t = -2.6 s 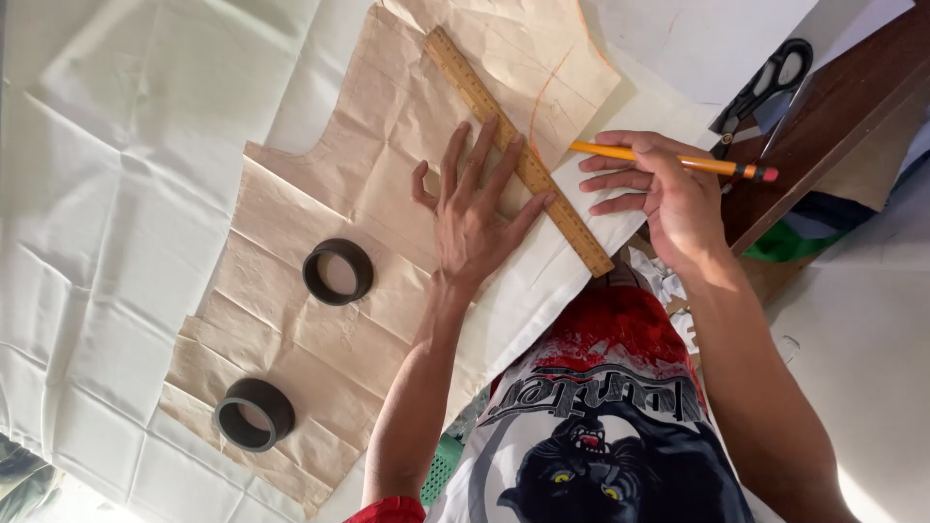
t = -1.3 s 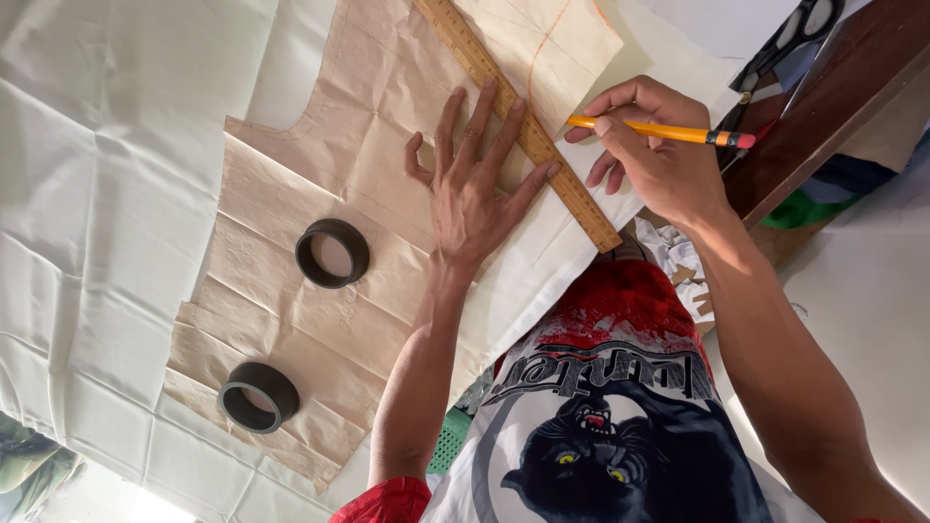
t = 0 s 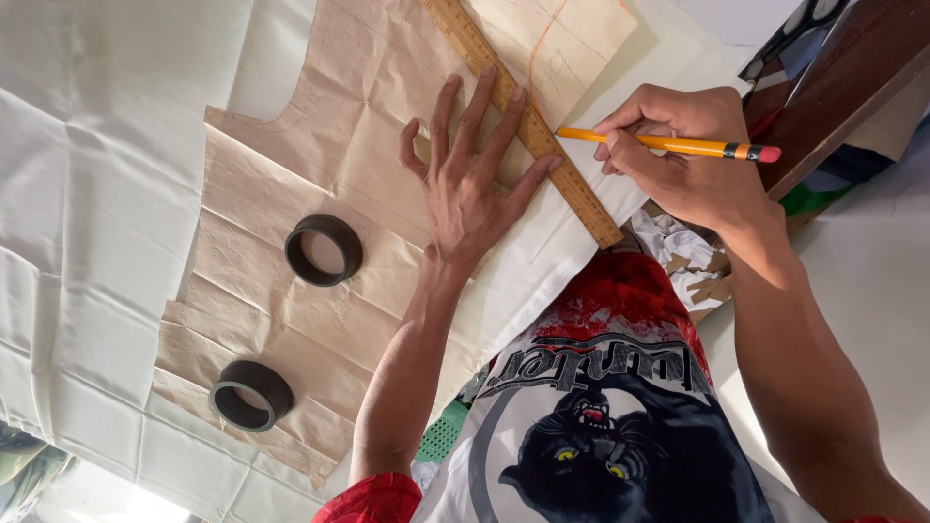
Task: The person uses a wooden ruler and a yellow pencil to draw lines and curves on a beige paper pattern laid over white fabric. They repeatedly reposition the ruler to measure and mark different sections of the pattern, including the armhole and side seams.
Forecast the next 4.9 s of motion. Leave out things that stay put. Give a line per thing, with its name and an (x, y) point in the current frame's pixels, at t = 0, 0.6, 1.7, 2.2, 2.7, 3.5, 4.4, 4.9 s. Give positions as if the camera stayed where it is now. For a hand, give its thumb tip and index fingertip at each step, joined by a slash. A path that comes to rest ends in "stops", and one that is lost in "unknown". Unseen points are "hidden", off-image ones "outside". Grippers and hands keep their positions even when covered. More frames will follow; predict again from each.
yellow pencil: (668, 144) (663, 150) (664, 181) (704, 176) (668, 141) (693, 173) (681, 163) (665, 161)
left hand: (558, 153)/(522, 91) (557, 151)/(523, 93) (560, 153)/(524, 93) (558, 156)/(523, 97) (556, 151)/(524, 93) (557, 155)/(523, 95) (545, 146)/(522, 84) (540, 139)/(526, 67)
right hand: (604, 132)/(602, 140) (600, 136)/(599, 141) (602, 164)/(608, 168) (627, 148)/(632, 147) (612, 125)/(605, 114) (622, 174)/(621, 173) (644, 149)/(634, 124) (623, 141)/(615, 117)

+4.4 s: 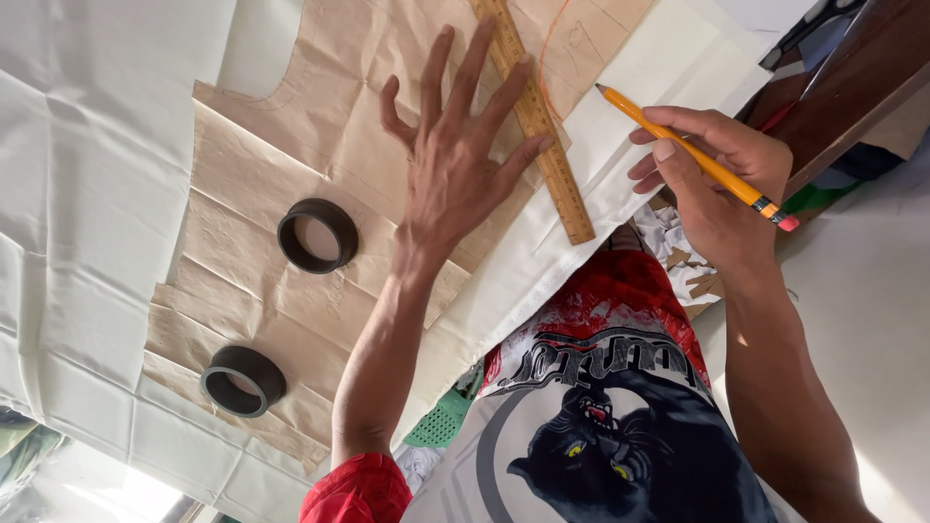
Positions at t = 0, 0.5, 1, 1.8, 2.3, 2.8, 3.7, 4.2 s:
wooden ruler: (533, 109) (533, 103) (532, 102) (529, 101) (528, 103) (526, 95) (520, 88) (519, 89)
yellow pencil: (696, 155) (679, 153) (662, 143) (673, 140) (663, 142) (668, 135) (635, 155) (650, 154)
left hand: (552, 133)/(530, 67) (547, 126)/(535, 48) (543, 122)/(536, 46) (545, 120)/(532, 46) (544, 120)/(531, 45) (542, 116)/(538, 37) (533, 108)/(543, 33) (534, 107)/(543, 33)
right hand: (657, 140)/(648, 112) (635, 130)/(628, 104) (611, 117)/(603, 98) (601, 126)/(601, 118) (596, 119)/(595, 104) (610, 101)/(610, 84) (585, 118)/(588, 98) (589, 120)/(590, 103)

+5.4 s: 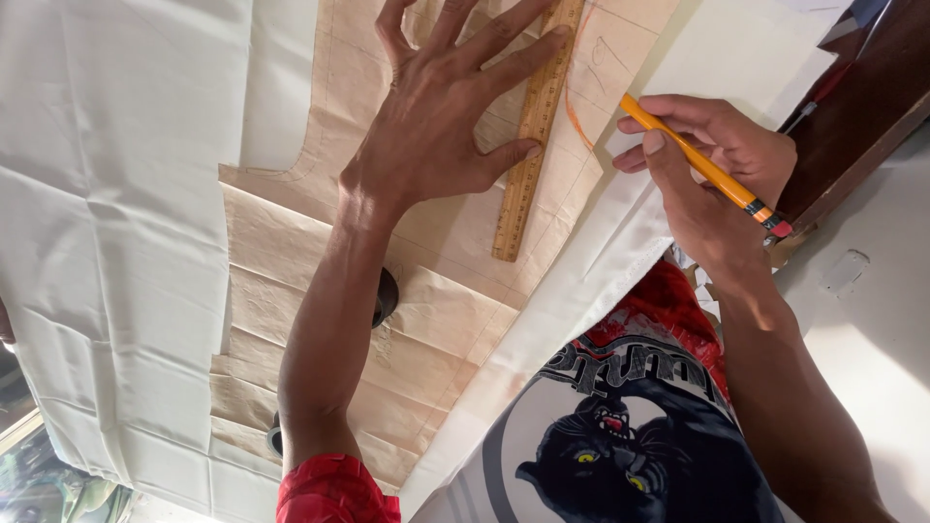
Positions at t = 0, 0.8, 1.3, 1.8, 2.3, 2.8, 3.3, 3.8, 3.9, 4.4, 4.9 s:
wooden ruler: (541, 108) (542, 110) (541, 112) (539, 110) (543, 100) (543, 97) (542, 98) (539, 98) (540, 97) (544, 89) (541, 80)
yellow pencil: (705, 166) (690, 171) (690, 175) (693, 180) (697, 161) (692, 158) (683, 159) (696, 155) (683, 161) (707, 144) (699, 136)
left hand: (541, 141)/(567, 40) (560, 139)/(566, 37) (549, 143)/(561, 45) (558, 142)/(563, 44) (538, 132)/(574, 31) (530, 134)/(571, 30) (529, 135)/(572, 29) (534, 133)/(573, 29) (536, 132)/(575, 28) (533, 135)/(575, 23) (523, 119)/(580, 11)
right hand: (642, 136)/(644, 106) (632, 149)/(635, 104) (621, 145)/(623, 107) (653, 178)/(631, 124) (646, 121)/(652, 88) (652, 151)/(649, 86) (639, 124)/(640, 79) (642, 126)/(642, 76) (628, 122)/(640, 80) (654, 97)/(662, 65) (652, 86)/(667, 52)

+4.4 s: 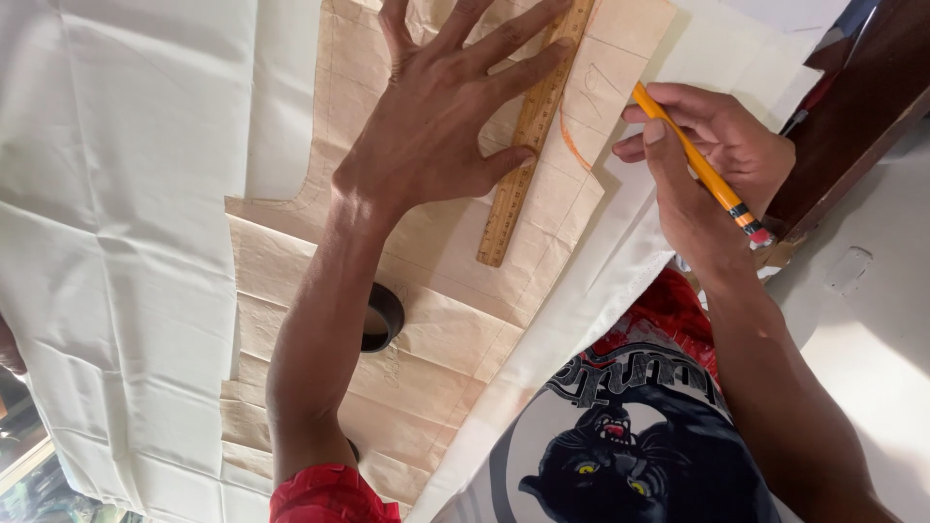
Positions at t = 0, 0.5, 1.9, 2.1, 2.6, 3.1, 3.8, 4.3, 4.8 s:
wooden ruler: (539, 115) (536, 106) (537, 105) (538, 104) (540, 101) (541, 103) (539, 103) (527, 94) hidden
yellow pencil: (700, 164) (692, 156) (682, 168) (713, 159) (717, 121) (697, 132) (671, 183) (870, 203) (868, 103)
left hand: (531, 158)/(566, 52) (520, 143)/(570, 40) (519, 145)/(570, 42) (525, 145)/(570, 40) (525, 145)/(572, 44) (526, 144)/(573, 38) (521, 142)/(571, 43) (562, 102)/(536, 44) (682, 44)/(610, 26)
right hand: (647, 121)/(652, 89) (644, 111)/(656, 77) (624, 128)/(635, 87) (652, 119)/(661, 91) (662, 70)/(678, 35) (637, 88)/(658, 55) (615, 133)/(623, 104) outside/(842, 136) (760, 96)/(745, 109)

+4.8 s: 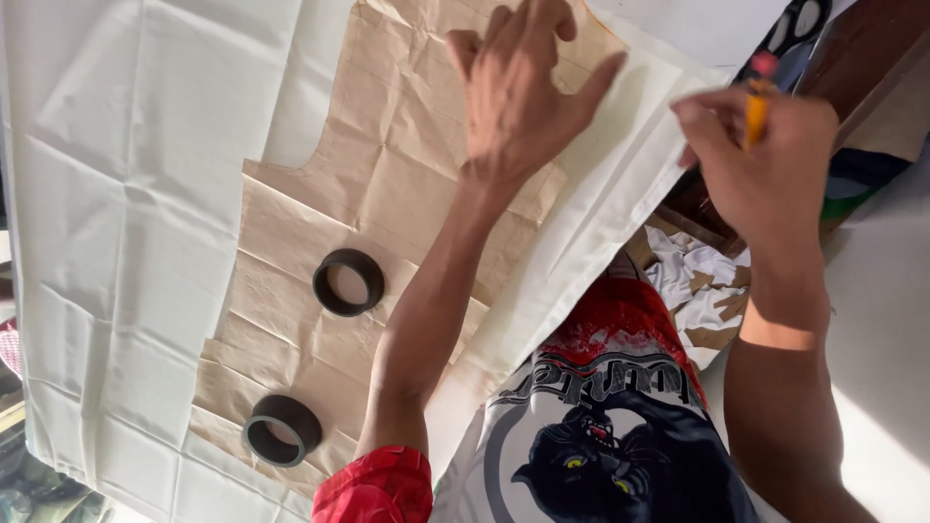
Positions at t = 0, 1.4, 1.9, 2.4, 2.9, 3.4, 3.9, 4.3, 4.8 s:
wooden ruler: hidden (334, 205) (346, 208) (388, 180) (463, 139) (470, 132) (478, 135) (475, 122) (485, 123)
yellow pencil: (757, 113) (533, 30) (573, 23) (722, 55) (645, 69) (621, 146) (651, 122) (720, 95) (623, 193)
beige paper pattern: (395, 235) (375, 248) (378, 244) (386, 250) stops
left hand: (620, 58)/(567, 38) (333, 199)/(325, 226) (348, 207)/(338, 229) (386, 182)/(375, 197) (472, 147)/(466, 143) (481, 144)/(474, 144) (493, 141)/(478, 134) (496, 157)/(490, 140) (486, 288)/(482, 282)
right hand: (679, 104)/(671, 115) (486, 62)/(515, 84) (510, 56)/(530, 78) (657, 50)/(665, 59) (596, 75)/(587, 55) (556, 163)/(554, 157) (580, 140)/(573, 121) (664, 88)/(669, 82) (560, 205)/(601, 201)

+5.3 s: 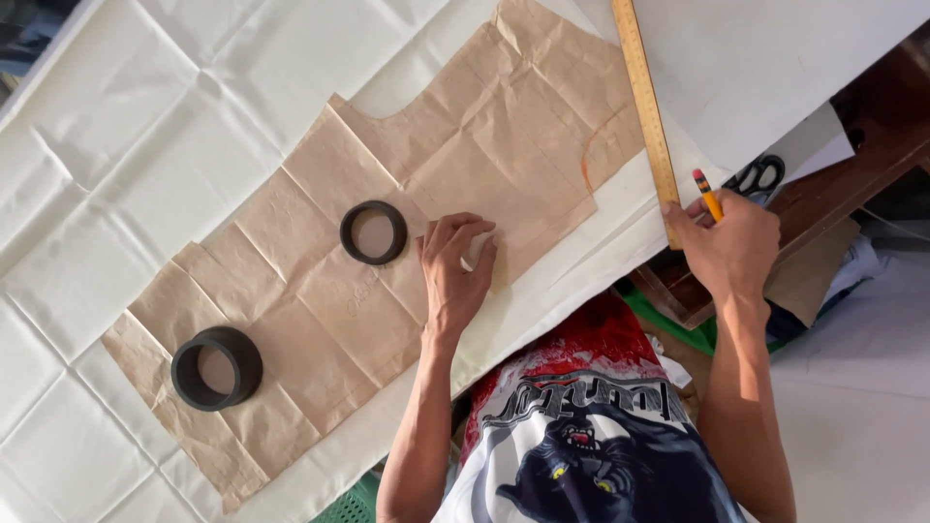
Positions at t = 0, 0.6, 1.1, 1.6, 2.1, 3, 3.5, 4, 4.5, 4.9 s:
wooden ruler: (648, 110) (736, 96) (714, 99) (687, 91) (696, 66) (588, 95) (579, 97) stops
yellow pencil: (713, 208) (826, 192) (805, 191) (805, 165) (830, 123) (742, 137) (726, 147) (726, 150) (724, 156) (721, 160)
left hand: (492, 240)/(492, 230) (547, 194)/(547, 179) (567, 183)/(565, 172) (566, 181)/(564, 170) (564, 191)/(565, 181) (552, 109)/(534, 88) (568, 101)/(533, 69) (574, 99)/(537, 64) stops
right hand: (664, 208)/(688, 228) (772, 189)/(779, 182) (749, 190)/(755, 184) (750, 167)/(752, 158) (772, 131)/(774, 126) (681, 150)/(710, 125) (665, 152)/(687, 135) (664, 152)/(683, 139) (666, 156)/(682, 139) (668, 159)/(679, 141)

